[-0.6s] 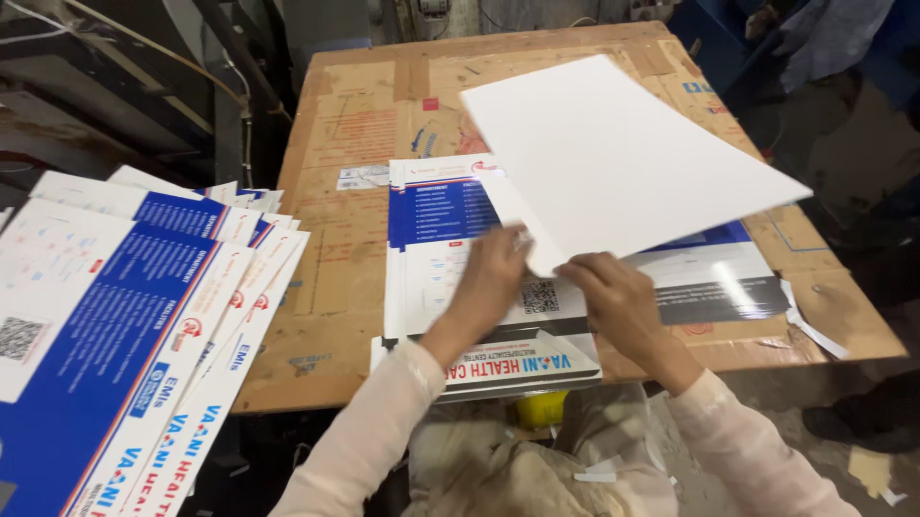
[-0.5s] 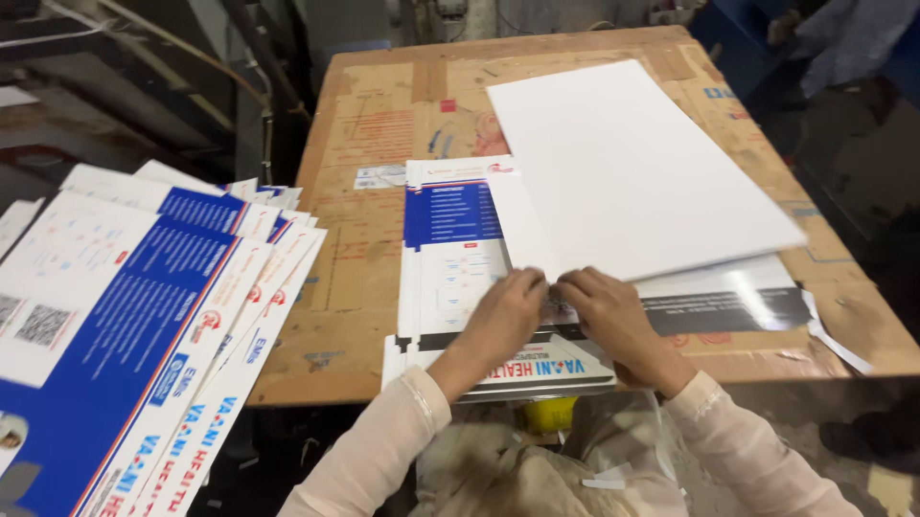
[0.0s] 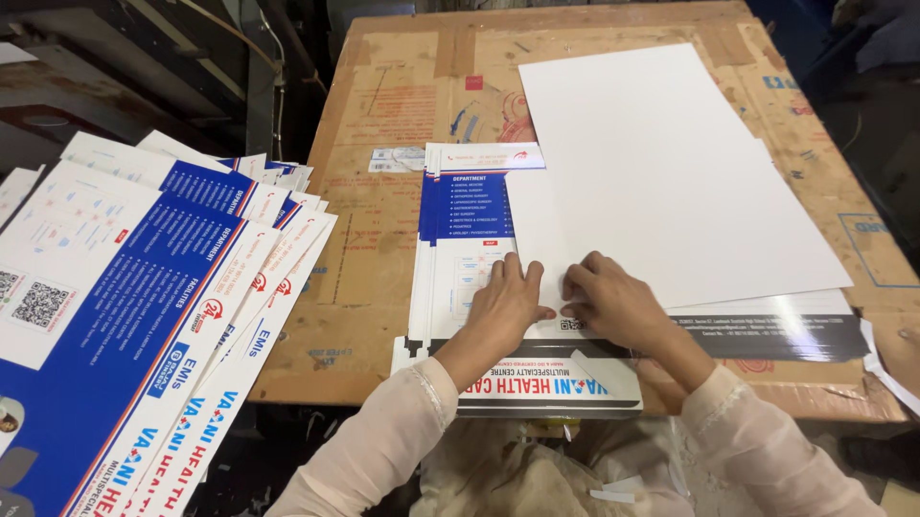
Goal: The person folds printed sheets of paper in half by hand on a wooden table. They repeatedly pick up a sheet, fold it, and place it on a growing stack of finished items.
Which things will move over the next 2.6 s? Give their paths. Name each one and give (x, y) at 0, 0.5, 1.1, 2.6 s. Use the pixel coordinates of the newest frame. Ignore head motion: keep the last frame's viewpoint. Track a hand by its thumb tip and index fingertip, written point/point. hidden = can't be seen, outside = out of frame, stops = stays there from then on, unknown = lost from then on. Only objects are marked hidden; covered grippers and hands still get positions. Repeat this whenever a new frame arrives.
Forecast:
left hand: (554, 317)/(534, 280) (546, 336)/(560, 292) (555, 310)/(563, 296) (552, 313)/(560, 302)

